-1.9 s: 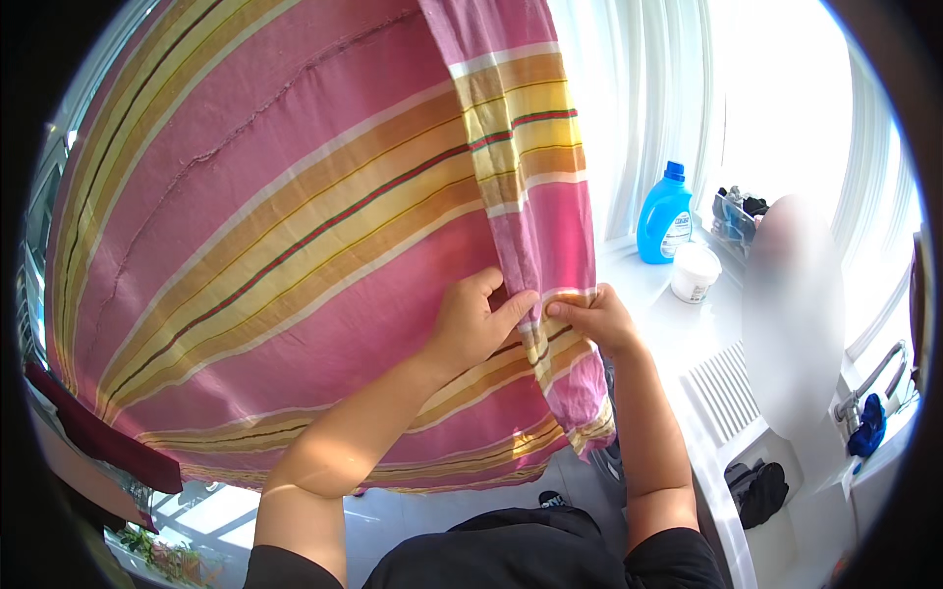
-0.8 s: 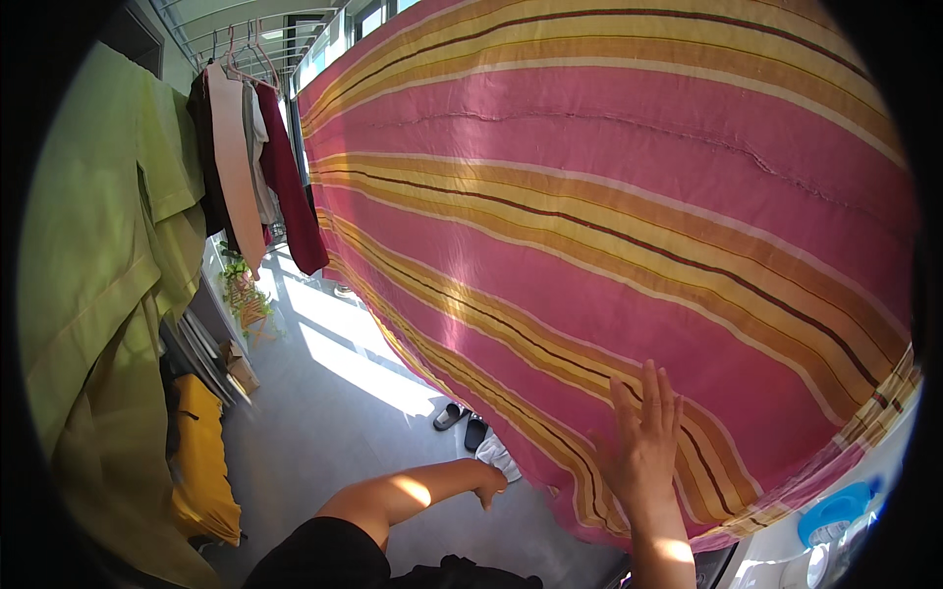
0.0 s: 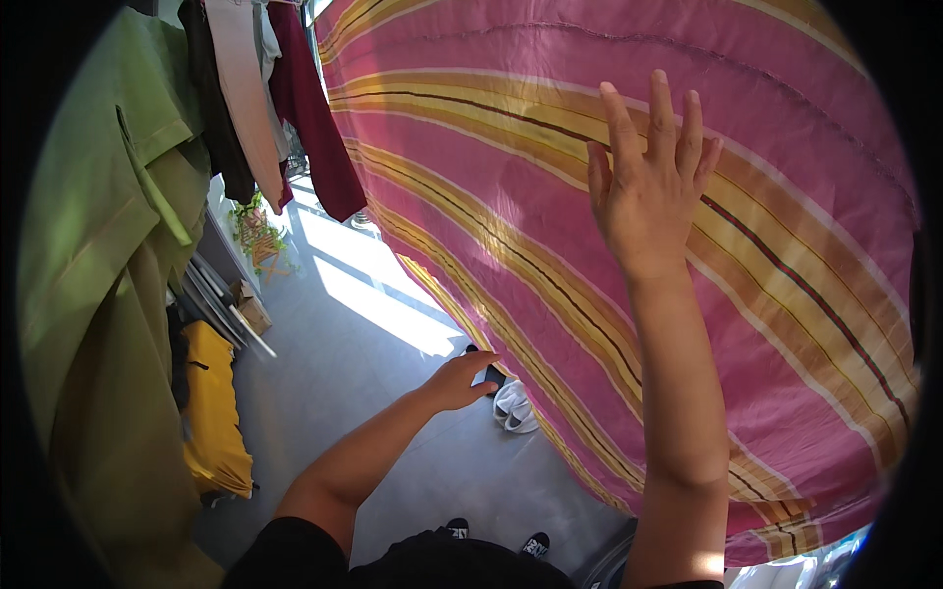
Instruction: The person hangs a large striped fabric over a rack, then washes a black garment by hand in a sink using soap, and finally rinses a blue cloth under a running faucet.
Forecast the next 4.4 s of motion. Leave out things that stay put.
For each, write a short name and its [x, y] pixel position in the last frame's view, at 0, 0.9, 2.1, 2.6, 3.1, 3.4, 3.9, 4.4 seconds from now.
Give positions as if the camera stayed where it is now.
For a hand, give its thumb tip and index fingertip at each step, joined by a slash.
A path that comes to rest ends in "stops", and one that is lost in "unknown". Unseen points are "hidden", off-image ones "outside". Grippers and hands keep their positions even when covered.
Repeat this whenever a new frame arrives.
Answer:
large pink and yellow striped sheet: [619, 258] [597, 205] [487, 92] [445, 76] [455, 80] [438, 69] [434, 68] [429, 74]
left hand: [493, 387]/[498, 353] [441, 386]/[448, 375] [450, 137]/[455, 111] [434, 108]/[423, 82] [392, 103]/[384, 98] [397, 67]/[388, 63] [404, 68]/[402, 66] [389, 91]/[387, 90]
right hand: [568, 219]/[576, 166] [532, 418]/[547, 379] [454, 164]/[464, 137] [411, 147]/[411, 125] [445, 166]/[444, 151] [443, 126]/[447, 104] [419, 86]/[418, 70] [423, 87]/[418, 69]

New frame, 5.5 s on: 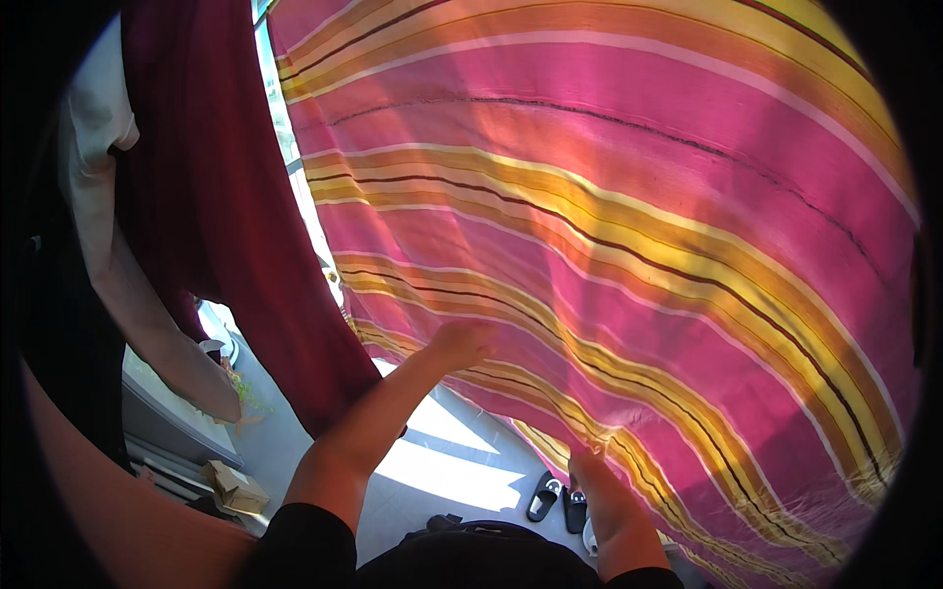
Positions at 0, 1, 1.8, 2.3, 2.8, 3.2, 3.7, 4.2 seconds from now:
large pink and yellow striped sheet: [604, 258] [601, 215] [551, 159] [551, 159] [424, 65] [414, 87] [408, 136] [478, 195]
left hand: [490, 351]/[495, 330] [398, 203]/[395, 157] [243, 98]/[239, 111] outside/[291, 10] outside outside [292, 1]/[306, 0] [347, 42]/[355, 42]
right hand: [567, 462]/[569, 437] [543, 344]/[545, 311] [444, 216]/[450, 178] [360, 113]/[361, 90] [302, 27]/[299, 14] outside [314, 38]/[311, 12] [340, 212]/[346, 190]

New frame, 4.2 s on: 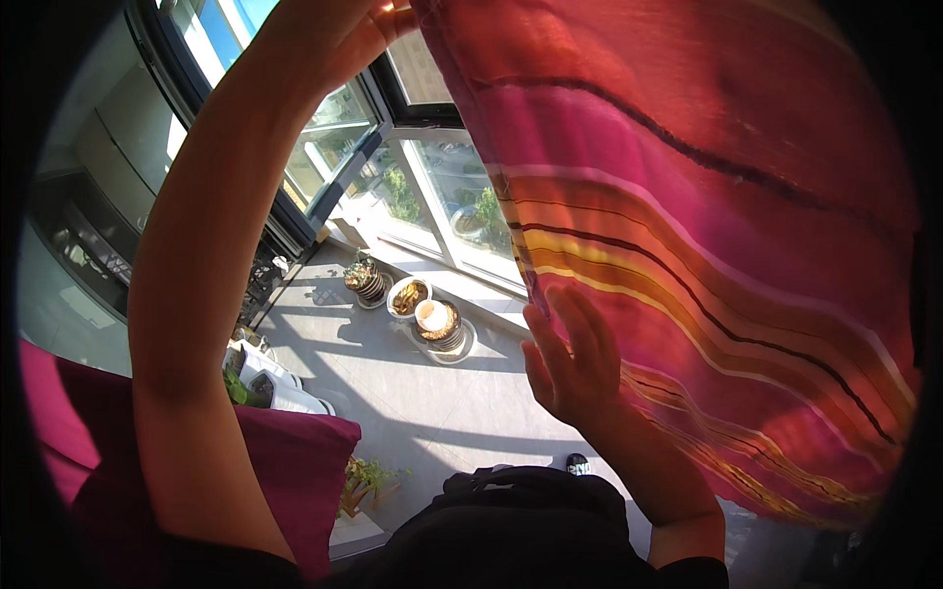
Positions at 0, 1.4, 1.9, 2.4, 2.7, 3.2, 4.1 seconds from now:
large pink and yellow striped sheet: [693, 221] [796, 517] hidden hidden hidden hidden hidden
left hand: outside [557, 79]/[565, 96] [640, 511]/[747, 547] outside [570, 573]/outside unknown

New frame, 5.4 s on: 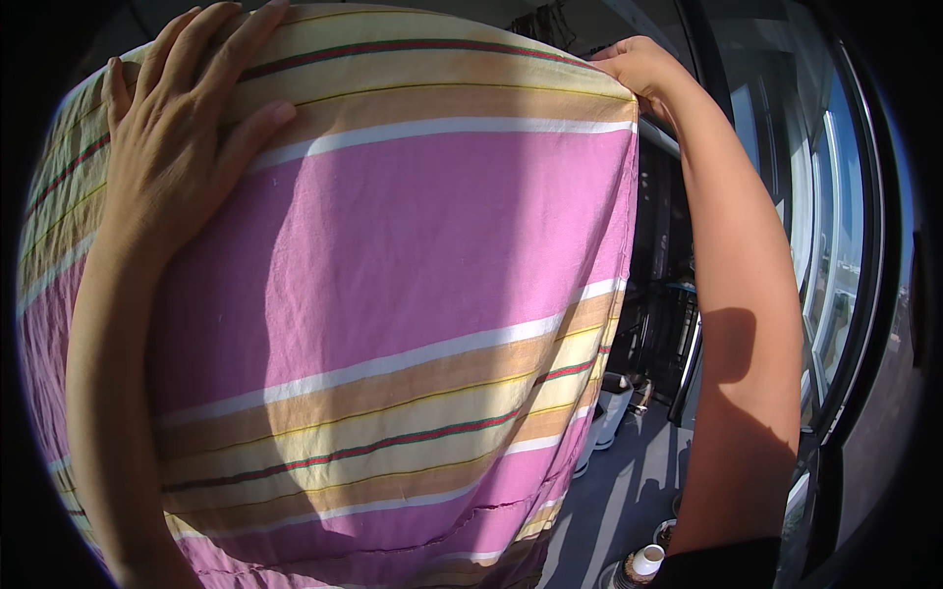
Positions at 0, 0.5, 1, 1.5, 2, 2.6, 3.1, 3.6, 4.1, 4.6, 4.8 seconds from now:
large pink and yellow striped sheet: [354, 294] [329, 386] [245, 489] [209, 477] [154, 508] [64, 452] hidden hidden hidden hidden hidden
left hand: [250, 98]/[269, 9] [238, 200]/[235, 108] outside outside outside unknown
right hand: [586, 68]/[591, 68] [471, 349]/[500, 264] [310, 525]/[291, 492] outside/[175, 571] outside outside unknown

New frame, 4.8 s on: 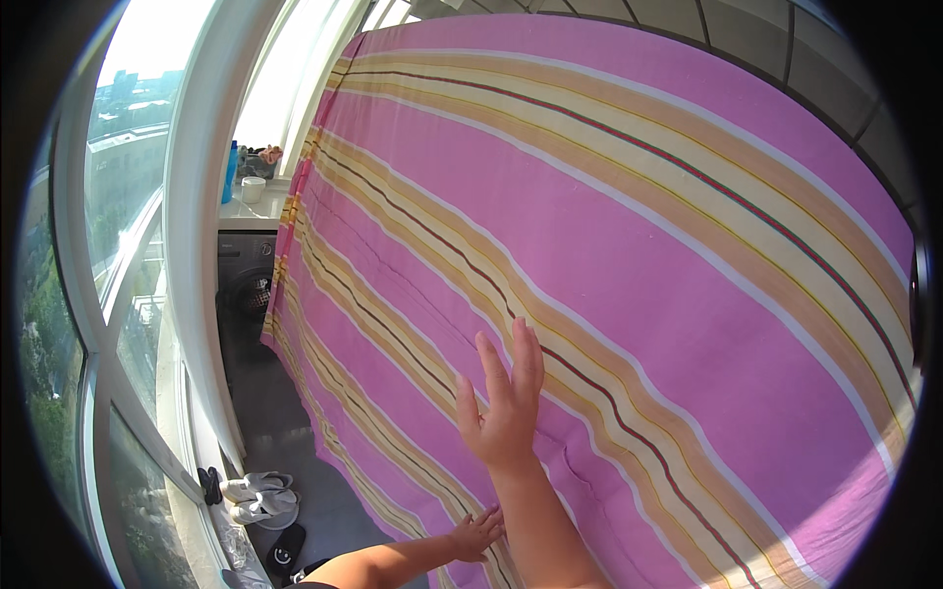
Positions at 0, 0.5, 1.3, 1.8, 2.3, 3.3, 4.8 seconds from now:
large pink and yellow striped sheet: [575, 302] [543, 302] [519, 270] [457, 252] [439, 214] [460, 172] [415, 198]
left hand: [487, 549]/[503, 523] [425, 270]/[413, 263] [376, 308]/[345, 300] [441, 469]/[447, 446] [439, 354]/[439, 323] [350, 201]/[336, 178] [413, 200]/[424, 171]
right hand: [464, 385]/[480, 343] [471, 475]/[482, 455] [481, 439]/[494, 422] [440, 341]/[451, 319] [464, 308]/[474, 296] [442, 287]/[454, 265] [382, 228]/[395, 215]

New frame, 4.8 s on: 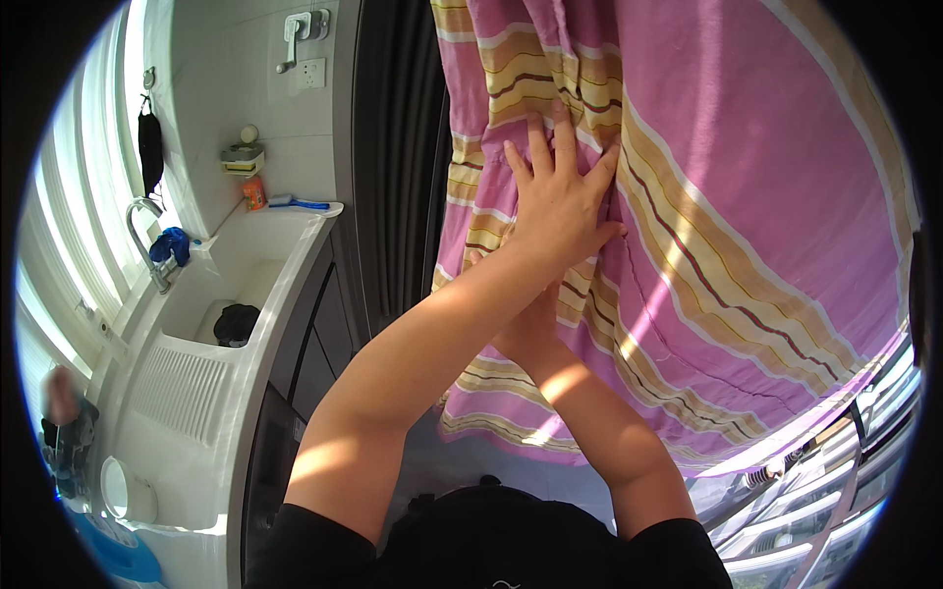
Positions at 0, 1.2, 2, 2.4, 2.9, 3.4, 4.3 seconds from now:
large pink and yellow striped sheet: [670, 236] [806, 293] [826, 411] [834, 541] [786, 150] [785, 110] [810, 143]
left hand: [618, 226]/[620, 145] [616, 197]/[621, 151] [529, 385]/[535, 393] [510, 417]/[594, 548] [508, 8]/[727, 367] unknown
right hand: [485, 299]/[494, 255] [724, 254]/[753, 268] [474, 432]/[472, 444] [371, 535]/[383, 545] [308, 405]/[188, 444] unknown

